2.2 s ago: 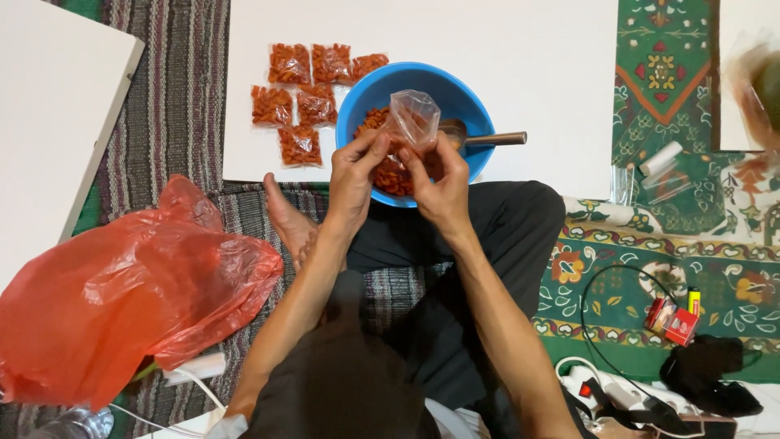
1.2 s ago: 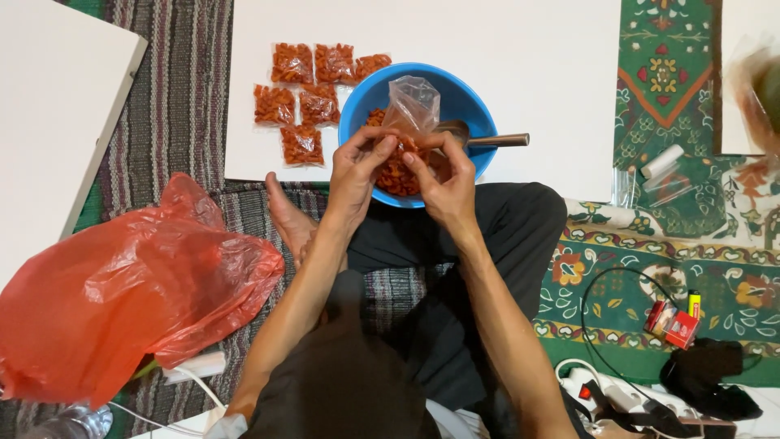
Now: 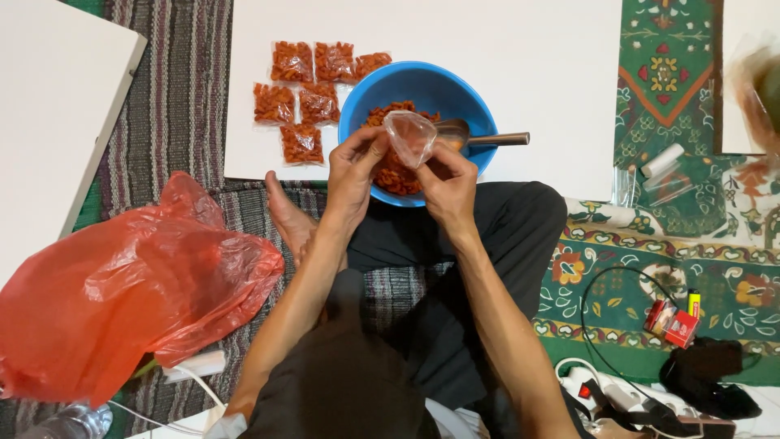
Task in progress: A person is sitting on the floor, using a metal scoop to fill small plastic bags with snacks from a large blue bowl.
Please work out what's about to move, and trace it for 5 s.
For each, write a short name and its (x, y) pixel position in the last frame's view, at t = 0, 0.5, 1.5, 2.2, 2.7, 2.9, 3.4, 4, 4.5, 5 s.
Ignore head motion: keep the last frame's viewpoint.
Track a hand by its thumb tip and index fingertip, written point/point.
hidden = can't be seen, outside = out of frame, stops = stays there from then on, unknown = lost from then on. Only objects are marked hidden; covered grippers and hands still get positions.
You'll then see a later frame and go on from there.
small clear plastic snack bag: (406, 141) (405, 134) (412, 145) (410, 147) (407, 150) (404, 149) (396, 163) (414, 156) stops
left hand: (386, 133)/(386, 130) (387, 134)/(393, 125) (383, 133)/(402, 124) (384, 131)/(402, 125) (377, 130)/(396, 125) (373, 129)/(391, 125) (372, 126)/(388, 129) (426, 160)/(398, 168) (406, 170)/(391, 180) (382, 149)/(392, 145)
right hand: (404, 157)/(407, 159) (410, 148)/(416, 147) (407, 146)/(414, 144) (408, 141)/(411, 142) (402, 146)/(408, 148) (409, 147)/(417, 150) (416, 168)/(425, 138) (422, 148)/(423, 159) (425, 159)/(427, 142) (431, 146)/(435, 145)

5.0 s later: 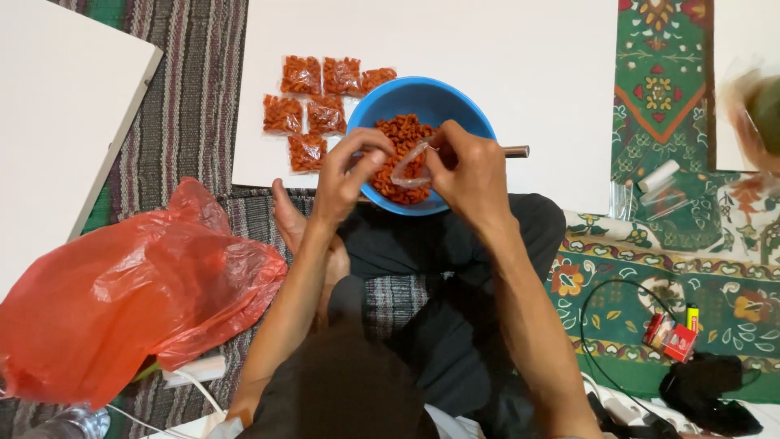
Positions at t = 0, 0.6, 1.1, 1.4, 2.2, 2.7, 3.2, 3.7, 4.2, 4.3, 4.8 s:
small clear plastic snack bag: (412, 167) (382, 172) (352, 167) (362, 167) (361, 158) (362, 157) (376, 158) (378, 161) (379, 163) (381, 162) (362, 147)
metal scoop: (512, 152) (512, 152) (449, 151) (444, 144) (423, 153) (446, 140) (472, 121) (459, 129) (460, 130) (465, 129) (485, 137)
left hand: (383, 155)/(392, 151) (364, 139)/(378, 146) (332, 138)/(349, 154) (346, 146)/(348, 151) (344, 146)/(347, 146) (343, 144)/(346, 145) (353, 146)/(356, 147) (358, 148)/(364, 147) (362, 150)/(371, 145) (361, 149)/(369, 144) (342, 137)/(349, 134)
right hand: (430, 153)/(433, 152) (404, 172)/(408, 133) (463, 148)/(477, 146) (458, 139)/(466, 133) (434, 144)/(429, 132) (468, 129)/(468, 119) (513, 103)/(508, 77) (497, 101)/(492, 83) (500, 102)/(497, 83) (504, 100)/(503, 83) (519, 129)/(520, 116)

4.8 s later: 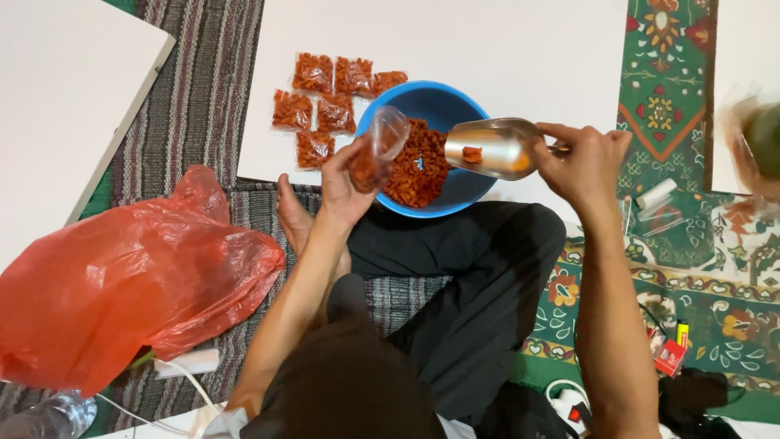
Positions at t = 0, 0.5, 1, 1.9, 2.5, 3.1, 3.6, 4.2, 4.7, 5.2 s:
small clear plastic snack bag: (378, 149) (369, 149) (405, 168) (393, 185) (412, 166) (410, 177) (416, 172) (414, 170) stops
metal scoop: (502, 148) (450, 170) (480, 161) stops
left hand: (359, 137)/(367, 135) (357, 134)/(365, 128) (385, 135)/(399, 139) (411, 154)/(408, 155) (394, 142)/(413, 153) (406, 155)/(412, 159) (396, 144)/(410, 156) (389, 137)/(411, 141) (388, 145)/(408, 154) (386, 147)/(404, 160)
right hand: (535, 142)/(536, 129) (474, 187)/(468, 156) (398, 164)/(397, 149) (390, 186)/(376, 176) (410, 153)/(403, 135) (419, 172)/(419, 151) (440, 152)/(445, 153) (436, 152)/(439, 155) (437, 152)/(442, 155) (428, 150)/(429, 153)

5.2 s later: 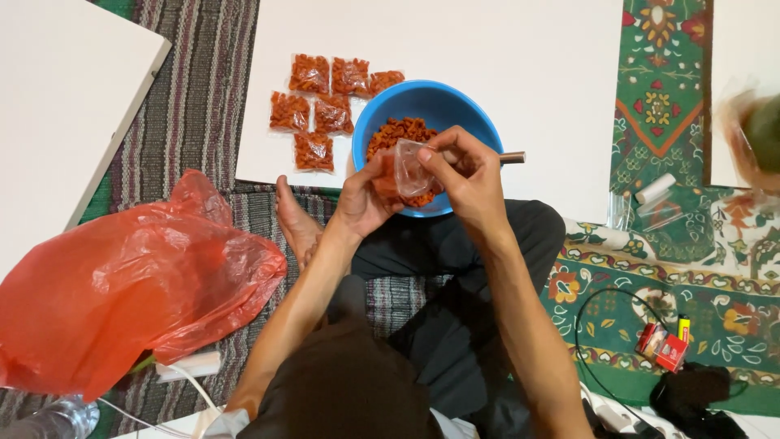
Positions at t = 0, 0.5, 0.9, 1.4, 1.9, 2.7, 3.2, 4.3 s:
small clear plastic snack bag: (401, 172) (377, 168) (378, 174) (376, 172) (378, 164) (395, 158) (387, 163) (379, 154)
metal scoop: (456, 159) (442, 163) (443, 161) (436, 173) (465, 150) (484, 130) (447, 180) (499, 126)
left hand: (378, 149)/(397, 162) (360, 151)/(369, 160) (358, 157)/(374, 158) (356, 158)/(370, 158) (361, 145)/(372, 150) (374, 151)/(391, 139) (369, 141)/(373, 154) (359, 147)/(375, 136)
right hand: (419, 151)/(420, 154) (454, 157)/(475, 137) (460, 152)/(472, 152) (452, 160)/(459, 160) (493, 143)/(501, 149) (522, 93)/(532, 104) (463, 169)/(475, 164) (537, 119)/(543, 114)

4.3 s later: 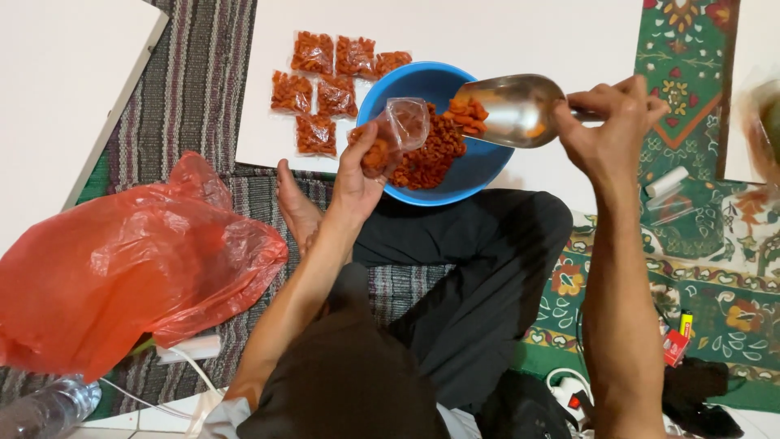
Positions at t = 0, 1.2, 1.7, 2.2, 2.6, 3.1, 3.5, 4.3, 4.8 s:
small clear plastic snack bag: (391, 137) (403, 144) (403, 142) (399, 147) (413, 159) (421, 154) (417, 146) (420, 152) (427, 149)
metal scoop: (519, 111) (502, 117) (525, 113) (459, 157) (484, 147) stops
left hand: (370, 128)/(387, 117) (384, 136)/(396, 128) (376, 137)/(391, 129) (372, 131)/(390, 134) (395, 137)/(416, 139) (394, 130)/(424, 137) (386, 119)/(418, 125) (392, 128)/(433, 122) (399, 127)/(443, 118)
right hand: (560, 105)/(566, 100) (536, 103)/(546, 90) (571, 107)/(575, 104) (473, 149)/(483, 139) (423, 135)/(424, 123) (440, 128)/(437, 123) (403, 208)/(429, 116) (428, 153)/(419, 127) (429, 133)/(420, 93)

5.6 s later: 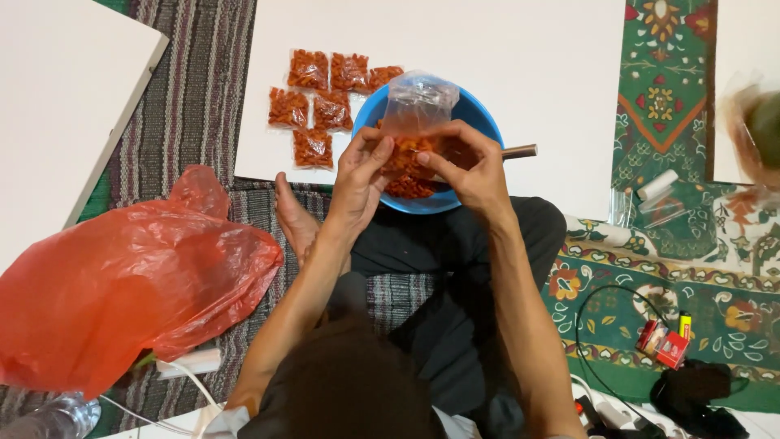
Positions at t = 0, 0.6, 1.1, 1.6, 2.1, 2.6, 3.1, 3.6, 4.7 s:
small clear plastic snack bag: (413, 124) (411, 131) (403, 131) (399, 139) (410, 136) (419, 137) (421, 154) (433, 136) (421, 162)
left hand: (388, 138)/(386, 140) (404, 143)/(399, 137) (393, 147)/(385, 138) (398, 142)/(381, 147) (418, 162)/(406, 131) (413, 167)/(402, 141) (403, 156)/(395, 152) (422, 170)/(412, 146) (401, 158)/(404, 139)
right hand: (417, 161)/(425, 139) (412, 152)/(418, 141) (401, 156)/(414, 144) (401, 171)/(412, 140) (420, 154)/(426, 150) (418, 167)/(424, 143) (408, 173)/(416, 154) (430, 148)/(435, 141) (459, 157)/(456, 151)

